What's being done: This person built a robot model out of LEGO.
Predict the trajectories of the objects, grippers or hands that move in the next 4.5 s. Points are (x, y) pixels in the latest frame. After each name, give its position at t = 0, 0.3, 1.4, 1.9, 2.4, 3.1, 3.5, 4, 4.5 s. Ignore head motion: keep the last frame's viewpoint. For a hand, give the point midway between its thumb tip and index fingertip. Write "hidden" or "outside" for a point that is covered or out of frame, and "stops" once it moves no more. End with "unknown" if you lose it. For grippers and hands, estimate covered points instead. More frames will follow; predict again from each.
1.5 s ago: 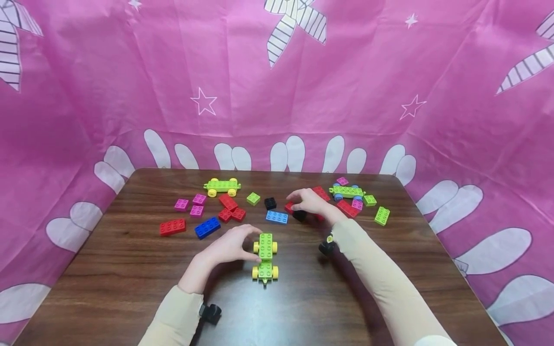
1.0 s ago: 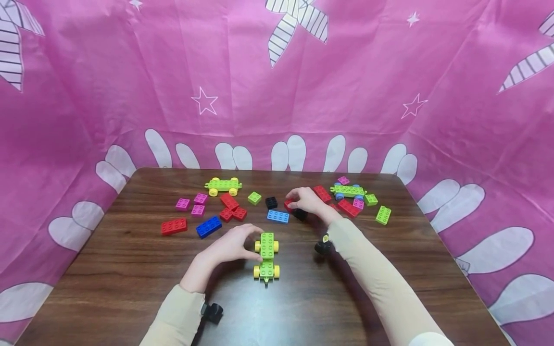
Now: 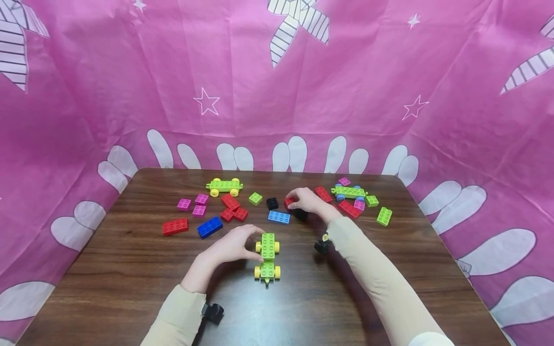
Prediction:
small red square brick: (290, 202) (290, 197) (274, 217) (270, 230) (268, 233) stops
right hand: (291, 203) (292, 198) (274, 221) (269, 234) stops

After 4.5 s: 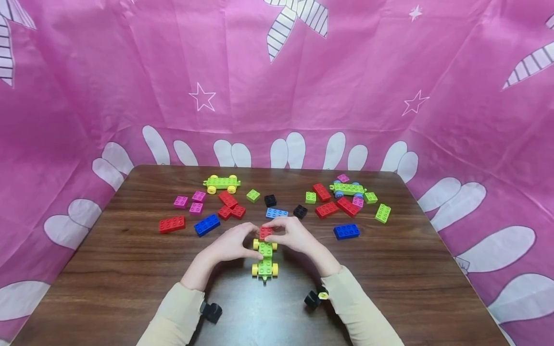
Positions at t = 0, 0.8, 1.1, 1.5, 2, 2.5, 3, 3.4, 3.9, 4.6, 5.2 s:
green wheeled base with green brick on top: (265, 258) (265, 258) (265, 258) (265, 258) (265, 258) (265, 258) (265, 258) (265, 258) (265, 258) (265, 258) (247, 258)
small red square brick: (266, 233) (266, 233) (265, 233) (266, 233) (266, 233) (266, 233) (266, 232) (266, 233) (265, 233) (265, 232) (248, 233)
left hand: (267, 247) (267, 247) (267, 247) (267, 247) (267, 247) (267, 247) (266, 247) (265, 245) (266, 237) (268, 236) (251, 237)
right hand: (268, 234) (267, 235) (268, 234) (268, 235) (268, 235) (268, 235) (267, 235) (270, 234) (273, 236) (271, 236) (254, 237)

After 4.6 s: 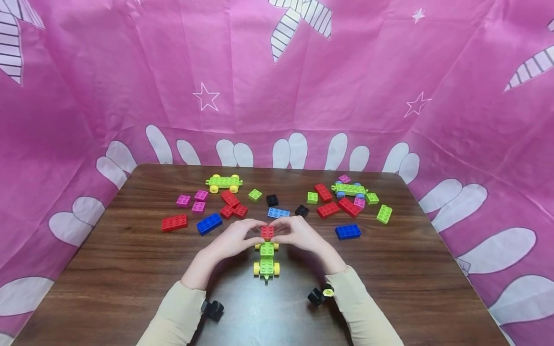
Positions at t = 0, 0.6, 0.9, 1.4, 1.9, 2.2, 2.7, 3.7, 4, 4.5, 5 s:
green wheeled base with green brick on top: (267, 257) (250, 257) (237, 258) (223, 258) (217, 258) stops
small red square brick: (267, 232) (251, 232) (239, 232) (224, 232) (218, 232) stops
left hand: (270, 235) (254, 236) (241, 237) (226, 236) (220, 237) stops
right hand: (273, 236) (257, 236) (244, 237) (230, 237) (223, 237) (224, 237) (238, 216) (238, 183) (232, 181) stops

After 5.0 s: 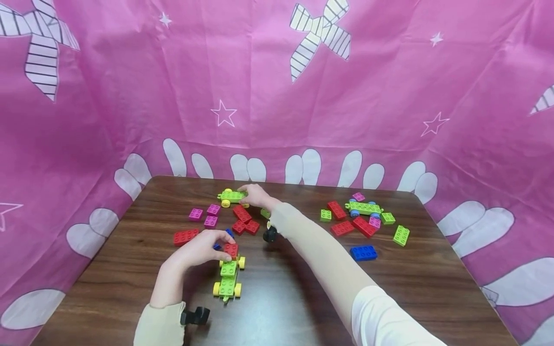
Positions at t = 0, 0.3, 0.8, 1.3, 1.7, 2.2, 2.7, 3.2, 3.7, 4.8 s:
flat green base with yellow wheels: (235, 197) (234, 197) (237, 194) (243, 190) (246, 187) (262, 200) (280, 221) (295, 236) (304, 247) (313, 263)
left hand: (237, 254) (237, 255) (237, 254) (238, 254) (237, 254) (237, 254) (238, 253) (253, 241) (296, 244) (307, 259)
right hand: (242, 197) (241, 197) (245, 193) (250, 190) (254, 189) (269, 202) (288, 225) (302, 240) (311, 250) (320, 268)

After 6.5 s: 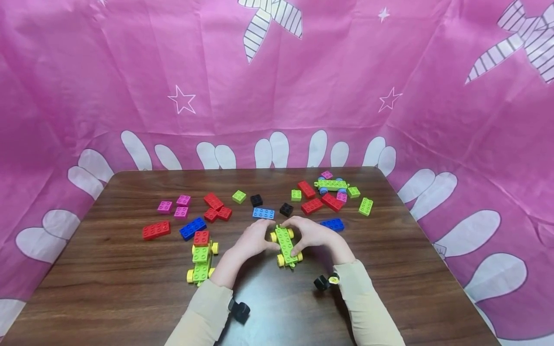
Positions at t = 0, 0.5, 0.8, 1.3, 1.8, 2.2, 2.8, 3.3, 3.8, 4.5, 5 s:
right hand: (290, 242) (290, 242) (293, 242) (294, 242) (298, 238) (317, 212) (357, 191) (350, 195) stops

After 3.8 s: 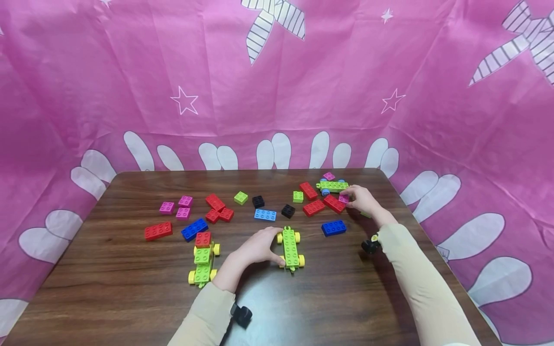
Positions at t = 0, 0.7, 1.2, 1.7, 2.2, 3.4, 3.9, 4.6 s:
small pink square brick: (344, 199) (348, 200) (348, 200) (350, 195) (342, 192) (303, 214) (294, 227) (291, 236)
right hand: (350, 200) (354, 201) (355, 200) (358, 196) (349, 192) (307, 216) (297, 230) (295, 238)

